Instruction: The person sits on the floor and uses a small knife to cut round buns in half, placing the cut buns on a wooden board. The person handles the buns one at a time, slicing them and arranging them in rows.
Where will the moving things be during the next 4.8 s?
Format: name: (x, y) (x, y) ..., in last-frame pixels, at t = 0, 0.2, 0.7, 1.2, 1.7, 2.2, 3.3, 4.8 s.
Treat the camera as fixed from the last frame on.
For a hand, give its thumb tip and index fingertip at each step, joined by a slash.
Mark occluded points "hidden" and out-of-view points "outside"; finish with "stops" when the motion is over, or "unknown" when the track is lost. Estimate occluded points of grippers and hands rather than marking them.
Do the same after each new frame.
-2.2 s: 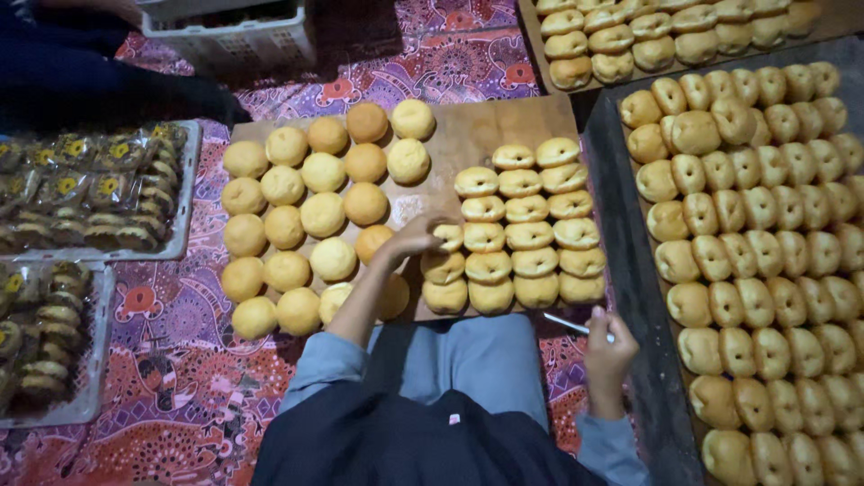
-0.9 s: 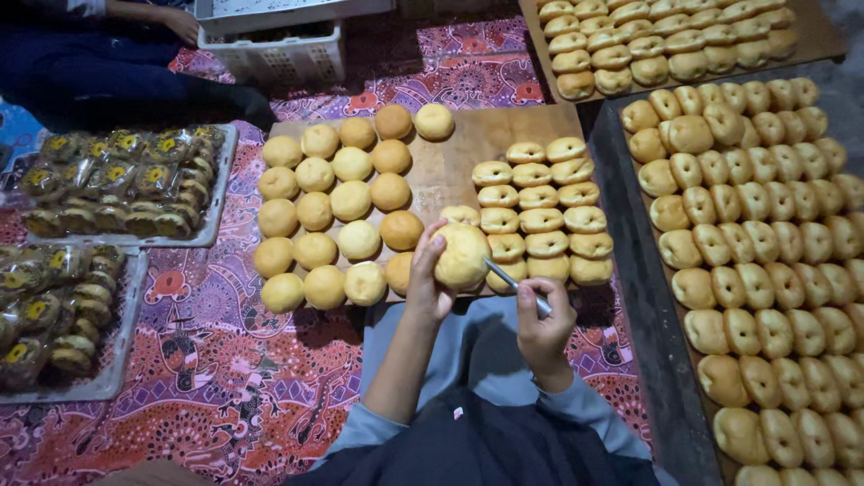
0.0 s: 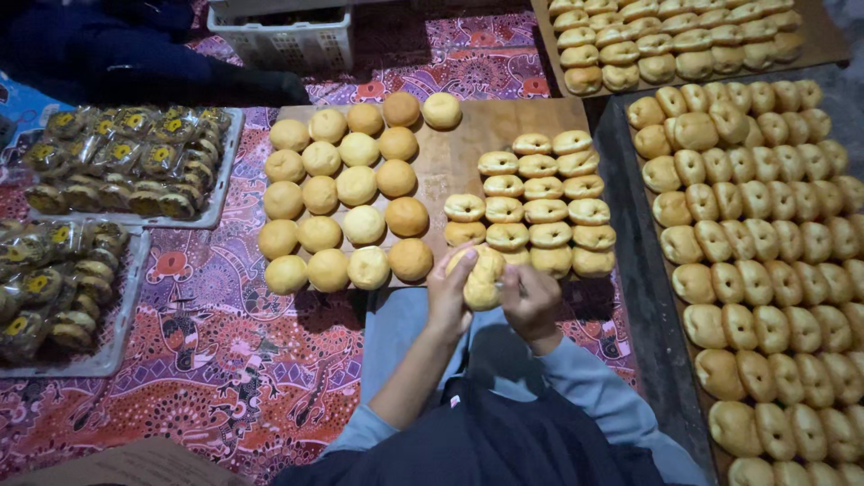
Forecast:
small metal knife: (505, 285) (514, 283) (520, 282) (519, 277) (585, 247) (608, 252) (503, 281) (518, 275)
round pale yellow bun: (479, 277) (487, 281) (485, 281) (484, 278) (475, 184) (469, 177) stops
round pale yellow bun: (441, 111) (441, 111) (441, 111) (441, 111) (441, 111) (456, 98) (472, 264) (483, 278)
left hand: (473, 255)/(476, 243) (480, 266)/(478, 252) (479, 266)/(480, 253) (498, 279)/(479, 253) (470, 190)/(478, 168) (461, 91)/(443, 85) (479, 251)/(480, 238) (484, 262)/(482, 249)
right hand: (509, 266)/(511, 277) (522, 268)/(519, 274) (514, 260)/(512, 266) (510, 256)/(510, 266) (603, 228)/(594, 240) (627, 237)/(617, 249) (499, 267)/(505, 274) (506, 254)/(508, 264)

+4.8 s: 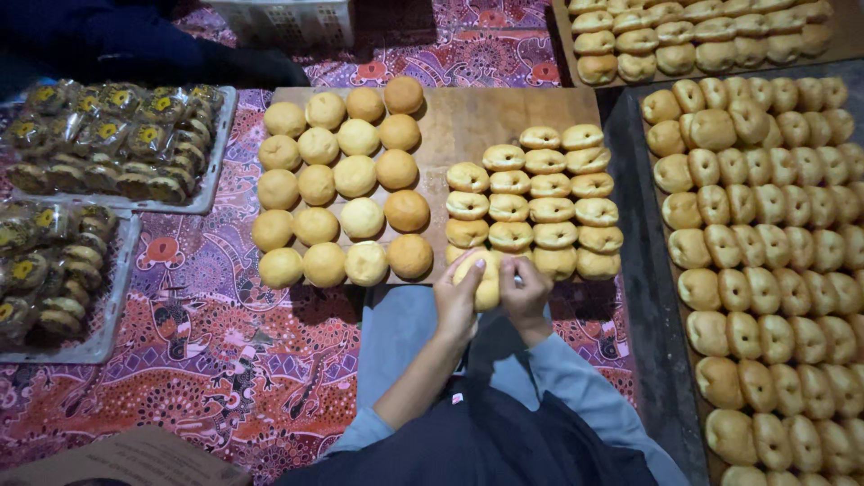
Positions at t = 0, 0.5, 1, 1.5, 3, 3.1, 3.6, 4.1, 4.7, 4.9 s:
small metal knife: (516, 278) (530, 240) (554, 230) (567, 243) (487, 277) (487, 276) (482, 287) (480, 288) (501, 272) (493, 276)
round pale yellow bun: (481, 279) (481, 218) (469, 149) (463, 143) stops
round golden-brown bun: (404, 94) (404, 94) (404, 94) (403, 88) (421, 255) (422, 261) (430, 274) (437, 278) (468, 272) (458, 272)
left hand: (482, 264)/(480, 250) (484, 237)/(474, 197) (464, 150)/(466, 138) (406, 78)/(385, 65) (387, 240)/(406, 220) (391, 242)/(408, 227) (417, 262)/(420, 236) (445, 266)/(437, 244) (492, 322)/(469, 241) (478, 304)/(459, 237)
right hand: (505, 256)/(506, 267) (545, 226)/(546, 233) (570, 215)/(568, 224) (582, 228)/(578, 239) (500, 272)/(498, 273) (498, 273)/(497, 274) (491, 282)/(496, 283) (483, 275)/(485, 281) (486, 260)/(488, 265) (494, 259)/(498, 265)

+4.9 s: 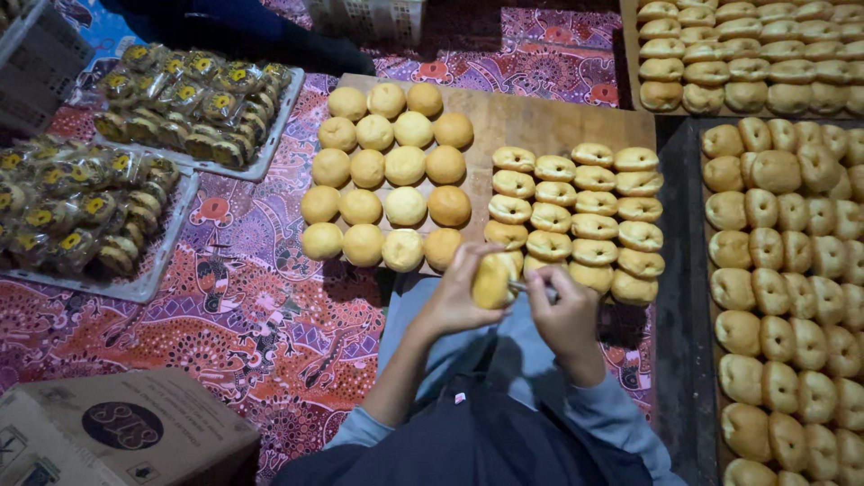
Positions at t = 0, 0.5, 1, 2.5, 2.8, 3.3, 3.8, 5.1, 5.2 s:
small metal knife: (529, 289) (538, 294) (523, 301) (616, 249) (619, 242) (646, 238) (670, 233) (583, 318) (564, 322)
round golden-brown bun: (493, 279) (467, 272) (482, 282) (554, 243) (570, 237) (575, 230) (554, 191) (566, 134) (566, 134)
left hand: (509, 314)/(501, 245) (477, 312)/(476, 231) (495, 326)/(498, 242) (542, 249)/(560, 221) (555, 245)/(573, 217) (576, 243)/(582, 212) (550, 181)/(557, 172) (454, 246)/(430, 229) (461, 253)/(438, 231)
right hand: (533, 272)/(536, 279) (539, 310)/(550, 291) (519, 313)/(528, 294) (626, 262)/(631, 250) (625, 255)/(630, 238) (604, 252)/(606, 236) (677, 247)/(684, 236) (579, 318)/(599, 319) (565, 329)/(585, 326)

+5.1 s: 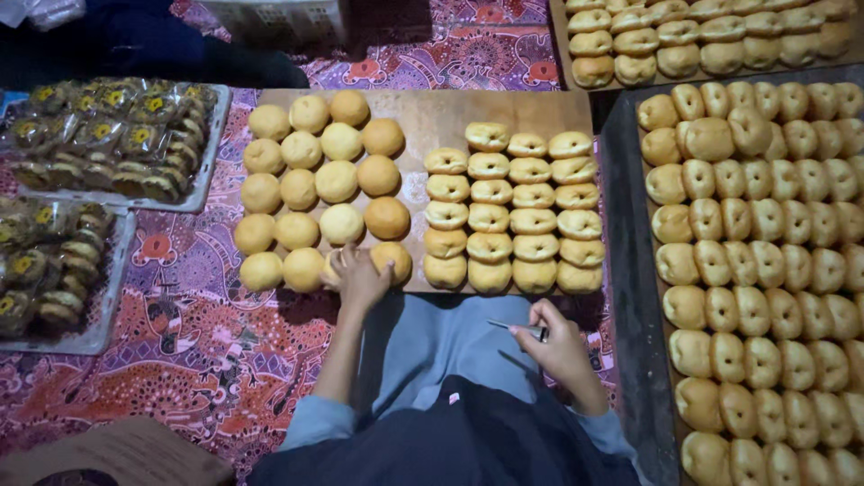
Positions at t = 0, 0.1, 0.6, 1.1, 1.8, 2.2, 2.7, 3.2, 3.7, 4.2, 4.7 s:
small metal knife: (517, 328) (498, 335) (447, 305) (424, 304) (437, 316) hidden hidden hidden hidden hidden hidden
wooden board: (421, 188) (421, 188) (421, 188) (421, 188) (421, 188) (422, 185) (426, 180) (433, 189) (445, 191) (455, 192) (461, 192)
round golden-brown bun: (391, 262) (390, 267) (368, 310) (350, 324) (356, 317) (253, 297) (268, 299) (280, 295) (297, 289) (302, 279) (305, 294)
left hand: (391, 264)/(365, 249) (399, 271)/(372, 251) (368, 288)/(377, 264) (370, 315)/(357, 277) (367, 294)/(374, 276) (243, 279)/(245, 267) (266, 283)/(252, 264) (276, 280)/(262, 260) (291, 274)/(276, 254) (297, 270)/(280, 247) (302, 282)/(285, 256)
right hand: (513, 329)/(533, 327) (500, 343)/(519, 337) (452, 307)/(450, 304) (429, 304)/(429, 305) (449, 312)/(449, 315) (592, 301)/(578, 294) (599, 274)/(586, 262) (608, 287)/(600, 280) (622, 295)/(607, 286) (622, 307)/(610, 298) (634, 295)/(620, 288)

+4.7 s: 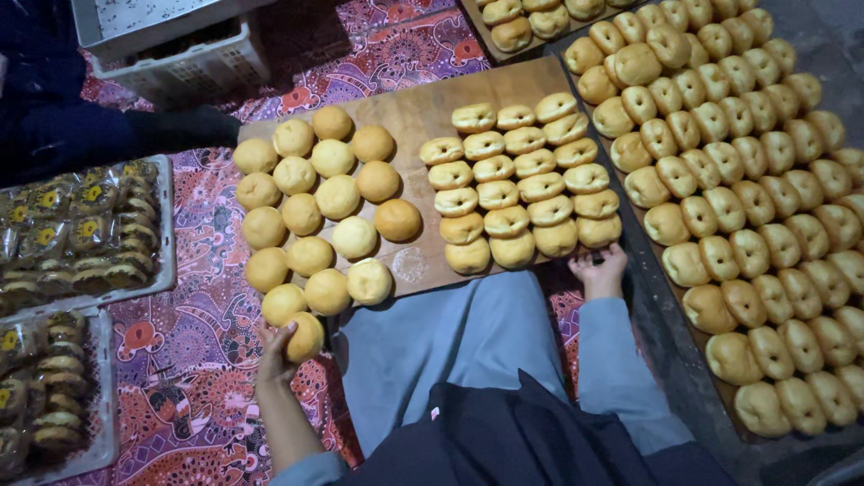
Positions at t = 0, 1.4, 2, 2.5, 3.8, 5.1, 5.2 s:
small metal knife: hidden (481, 312) (457, 331) (481, 328) (545, 281) (490, 292) (491, 291)
round golden-brown bun: (302, 336) (406, 297) (418, 323) (447, 339) (437, 293) hidden hidden
round golden-brown bun: (397, 220) (397, 220) (397, 220) (397, 220) (397, 220) (427, 269) (428, 278)
left hand: (295, 325)/(269, 306) (389, 291)/(392, 268) (409, 308)/(412, 289) (450, 318)/(457, 306) (438, 320)/(441, 268) (422, 282)/(403, 254) (421, 289)/(401, 260)
right hand: (617, 239)/(602, 237) (493, 311)/(489, 308) (464, 321)/(477, 328) (465, 312)/(474, 323) (524, 262)/(525, 273) (495, 289)/(494, 290) (496, 286)/(495, 286)

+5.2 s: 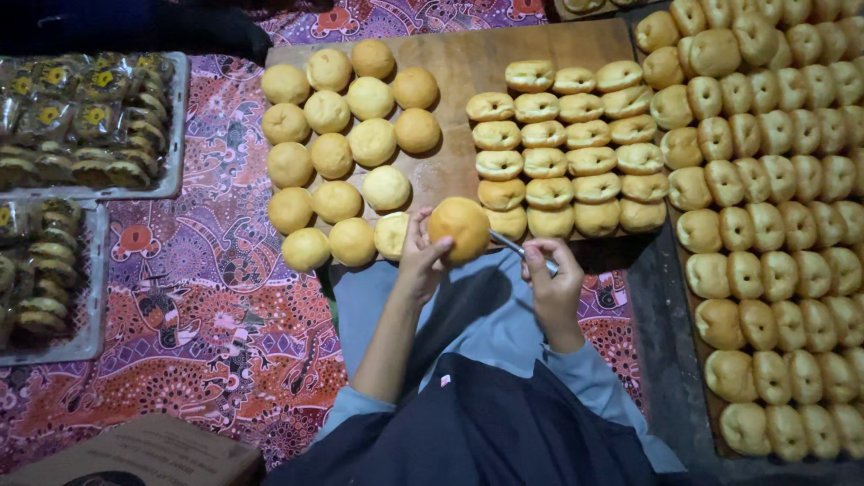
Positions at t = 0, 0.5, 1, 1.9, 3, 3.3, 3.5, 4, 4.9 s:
small metal knife: (522, 252) (504, 271) (502, 282) (506, 270) (492, 271) (488, 268) (492, 271) (484, 266) (595, 279)
round golden-brown bun: (458, 229) (449, 262) (464, 283) (472, 284) (461, 282) (455, 281) (462, 289) (458, 280) (464, 195)
left hand: (450, 239)/(433, 207) (425, 237)/(441, 227) (472, 260)/(475, 252) (470, 256)/(478, 255) (456, 253)/(463, 250) (446, 252)/(455, 250) (459, 256)/(468, 255) (453, 255)/(460, 251) (467, 206)/(475, 180)
right hand: (529, 249)/(526, 249) (510, 264)/(514, 266) (485, 270)/(493, 276) (493, 248)/(493, 265) (475, 253)/(477, 260) (478, 247)/(475, 260) (473, 258)/(479, 267) (475, 250)/(480, 261) (613, 262)/(605, 274)

